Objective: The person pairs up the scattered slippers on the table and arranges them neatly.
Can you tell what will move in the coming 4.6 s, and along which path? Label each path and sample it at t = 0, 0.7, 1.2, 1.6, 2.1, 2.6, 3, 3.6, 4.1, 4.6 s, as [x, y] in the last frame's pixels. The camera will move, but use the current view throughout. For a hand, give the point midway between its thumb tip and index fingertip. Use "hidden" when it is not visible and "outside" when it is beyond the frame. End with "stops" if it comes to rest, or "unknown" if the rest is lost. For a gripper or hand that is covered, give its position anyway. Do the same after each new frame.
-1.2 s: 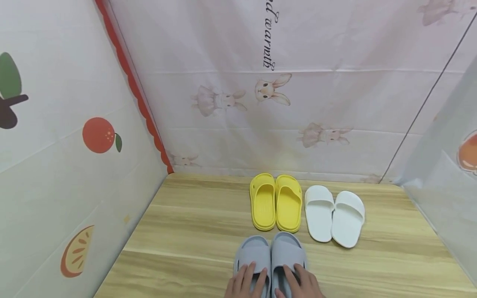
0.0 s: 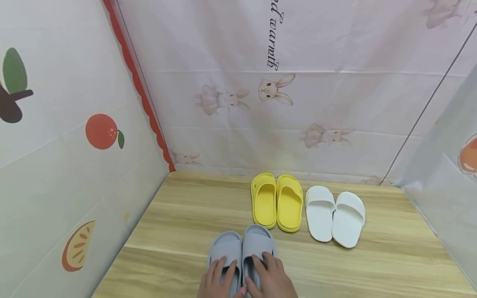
gray slipper: [223, 269] [214, 265] [212, 260] [211, 256] [210, 251] [208, 244] [208, 239] [209, 231] [209, 225] hidden
gray slipper: [259, 263] [249, 259] [246, 254] [244, 251] [241, 246] [240, 240] [237, 234] [236, 227] [236, 221] hidden
left hand: [237, 274] [228, 267] [227, 262] [225, 255] [222, 244] [220, 234] [219, 226] [219, 216] [220, 209] unknown
right hand: [246, 271] [238, 260] [235, 253] [233, 247] [230, 238] [229, 230] [229, 223] [228, 215] [229, 211] unknown

